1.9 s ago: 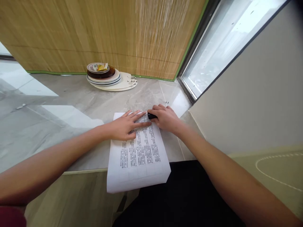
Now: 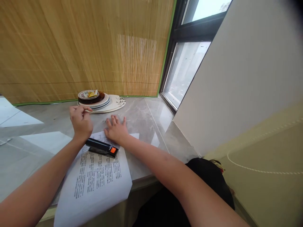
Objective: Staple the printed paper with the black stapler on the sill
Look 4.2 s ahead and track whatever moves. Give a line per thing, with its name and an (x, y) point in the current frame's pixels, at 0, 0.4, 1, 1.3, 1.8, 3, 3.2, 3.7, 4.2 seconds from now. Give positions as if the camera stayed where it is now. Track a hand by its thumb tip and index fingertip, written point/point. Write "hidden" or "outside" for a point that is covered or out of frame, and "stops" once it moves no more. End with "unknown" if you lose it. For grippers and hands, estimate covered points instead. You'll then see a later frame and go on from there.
black stapler: (102, 148) (132, 137) (133, 134) (134, 134) (134, 133) (130, 135) (137, 135) (139, 147) (139, 147)
printed white paper: (96, 175) (123, 156) (131, 161) stops
left hand: (87, 112)/(92, 111) (116, 125)/(122, 124) (124, 140)/(128, 135) (124, 142)/(128, 135) (126, 144)/(121, 130) (120, 135)/(116, 132) (118, 133)/(117, 131) (114, 142)/(118, 145) (109, 142)/(114, 152)
right hand: (104, 129)/(107, 119) (132, 123)/(133, 116) (138, 142)/(136, 136) (139, 139)/(141, 132) (137, 139)/(138, 131) (135, 136)/(131, 132) (136, 140)/(138, 133) (123, 145)/(114, 143) (116, 138)/(113, 139)

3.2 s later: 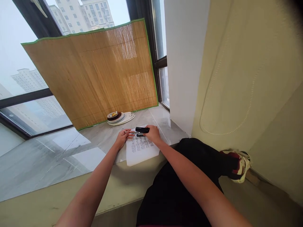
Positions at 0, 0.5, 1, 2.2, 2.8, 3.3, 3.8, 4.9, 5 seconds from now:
left hand: (131, 131)/(131, 131) (128, 132)/(132, 138) (126, 132)/(130, 141) (132, 137)/(134, 133) (122, 132)/(124, 130) (123, 132)/(125, 131) (131, 128)/(134, 128) (140, 134)/(139, 132) (141, 134)/(139, 132)
right hand: (143, 135)/(144, 130) (133, 134)/(129, 134) (130, 132)/(129, 133) (154, 121)/(153, 123) (143, 138)/(139, 130) (146, 135)/(142, 128) stops

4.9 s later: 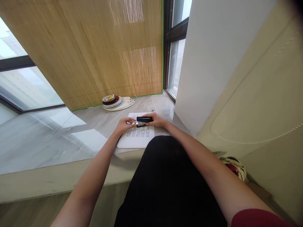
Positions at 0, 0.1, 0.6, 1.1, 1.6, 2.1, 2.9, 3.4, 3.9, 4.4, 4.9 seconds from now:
black stapler: (144, 121) (145, 121) (146, 120) (144, 123) (155, 110) (157, 112) (152, 112) (151, 112) (150, 113) (153, 112) (138, 121)
left hand: (137, 125)/(136, 121) (137, 125)/(136, 122) (137, 125)/(136, 123) (137, 125)/(135, 120) (135, 125)/(137, 123) (134, 126)/(136, 122) (135, 127)/(138, 123) (135, 127)/(138, 123) (135, 127)/(138, 123) (135, 127)/(138, 123) (120, 120)/(123, 118)
right hand: (145, 125)/(141, 117) (145, 125)/(141, 117) (146, 124)/(143, 117) (147, 126)/(142, 120) (153, 113)/(152, 107) (157, 113)/(155, 108) (155, 113)/(148, 109) (153, 112)/(147, 109) (154, 113)/(146, 111) (157, 114)/(150, 107) (140, 124)/(139, 120)

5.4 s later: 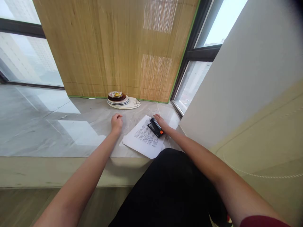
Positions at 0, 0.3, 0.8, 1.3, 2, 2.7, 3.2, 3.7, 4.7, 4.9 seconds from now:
black stapler: (156, 127) (139, 127) (143, 129) (146, 128) (149, 126) (152, 125) (153, 126) (152, 126) (148, 120) (147, 121)
printed white paper: (145, 137) (129, 139) (136, 141) (148, 138) stops
left hand: (121, 118)/(123, 117) (109, 113)/(107, 116) (109, 114)/(109, 116) (141, 132)/(142, 125) (144, 128)/(144, 122) (146, 130)/(144, 124) (147, 131)/(144, 124) (148, 131)/(140, 119) (132, 115)/(139, 116) (134, 117)/(139, 116)
right hand: (155, 120)/(153, 117) (135, 121)/(131, 118) (136, 122)/(132, 119) (149, 109)/(148, 112) (150, 129)/(151, 128) (163, 125)/(163, 120) (163, 125)/(167, 121) (162, 120)/(164, 119) (148, 125)/(143, 126) (149, 125)/(142, 126)

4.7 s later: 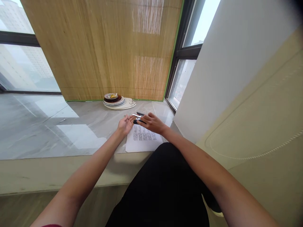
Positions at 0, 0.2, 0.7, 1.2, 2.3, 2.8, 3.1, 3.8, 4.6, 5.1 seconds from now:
black stapler: (142, 118) (141, 118) (147, 119) (145, 123) (146, 123) (146, 123) (146, 123) (146, 124) (145, 122) (144, 121)
left hand: (128, 114)/(134, 115) (130, 116)/(134, 114) (132, 117)/(132, 112) (138, 118)/(136, 112) (123, 120)/(127, 117) (126, 118)/(129, 118) (131, 115)/(132, 115) (134, 119)/(135, 116) (139, 123)/(137, 123) (138, 124)/(138, 123)
right hand: (142, 122)/(137, 124) (143, 122)/(137, 123) (145, 120)/(145, 116) (143, 117)/(138, 113) (157, 118)/(155, 116) (163, 120)/(159, 117) (163, 121)/(159, 118) (139, 125)/(142, 117) (145, 124)/(143, 121) (146, 123)/(142, 120)

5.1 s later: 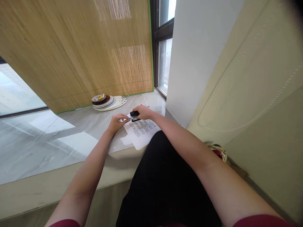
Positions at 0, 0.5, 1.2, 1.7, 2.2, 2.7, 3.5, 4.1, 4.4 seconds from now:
black stapler: (136, 116) (133, 115) (153, 110) (150, 111) (147, 112) stops
printed white paper: (142, 129) (142, 129) (139, 131) (137, 134) stops
left hand: (130, 120)/(130, 120) (127, 117)/(126, 116) (130, 122)/(132, 120) (141, 125)/(145, 117) stops
right hand: (138, 117)/(134, 115) (133, 117)/(128, 116) (153, 112)/(150, 108) (146, 112)/(142, 108) (148, 111)/(142, 107) (148, 111)/(142, 108) (148, 111)/(142, 106) (148, 112)/(140, 107) (147, 112)/(140, 110)

